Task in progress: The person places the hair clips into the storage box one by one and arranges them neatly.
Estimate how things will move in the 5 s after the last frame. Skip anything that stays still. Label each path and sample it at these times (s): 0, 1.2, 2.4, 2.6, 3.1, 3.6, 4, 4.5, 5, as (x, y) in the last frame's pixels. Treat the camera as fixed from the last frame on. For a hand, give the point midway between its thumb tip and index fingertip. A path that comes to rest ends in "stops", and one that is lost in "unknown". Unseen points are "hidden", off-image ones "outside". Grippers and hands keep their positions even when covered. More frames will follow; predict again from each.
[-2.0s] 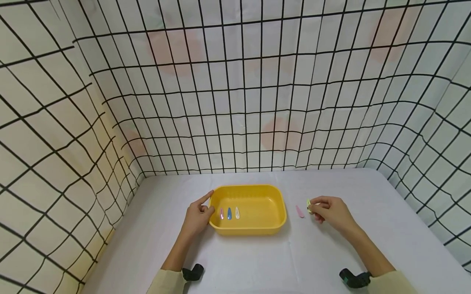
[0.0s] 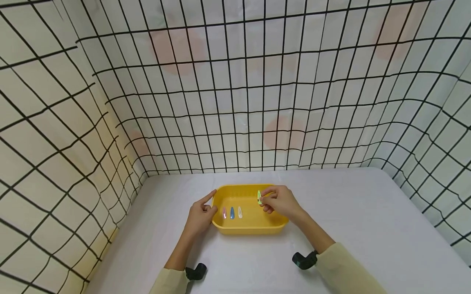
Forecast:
light green hair clip: (260, 198) (249, 208) (249, 212) stops
right hand: (264, 197) (252, 209) (253, 202) (256, 199) (265, 195) (282, 196) (294, 198) (302, 204) (305, 210)

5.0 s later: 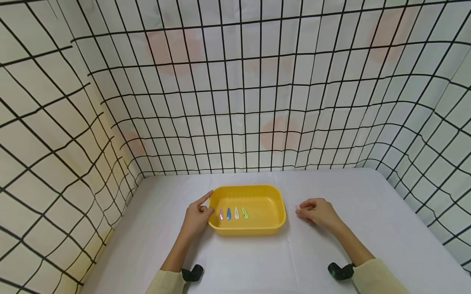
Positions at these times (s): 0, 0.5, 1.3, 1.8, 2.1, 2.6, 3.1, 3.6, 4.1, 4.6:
light pink hair clip: (298, 210) (298, 210) (298, 211) (299, 210) (301, 209) (304, 206) (304, 200) (298, 193) (287, 191) (273, 192)
right hand: (301, 210) (301, 213) (300, 214) (303, 213) (304, 210) (307, 207) (308, 199) (301, 192) (290, 189) (277, 192)

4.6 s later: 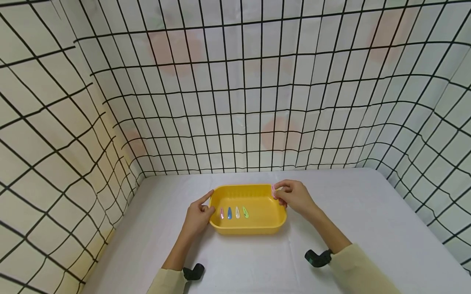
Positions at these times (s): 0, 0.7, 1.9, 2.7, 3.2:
light pink hair clip: (274, 191) (258, 193) (251, 208) (252, 212) (252, 212)
right hand: (277, 192) (262, 194) (255, 208) stops

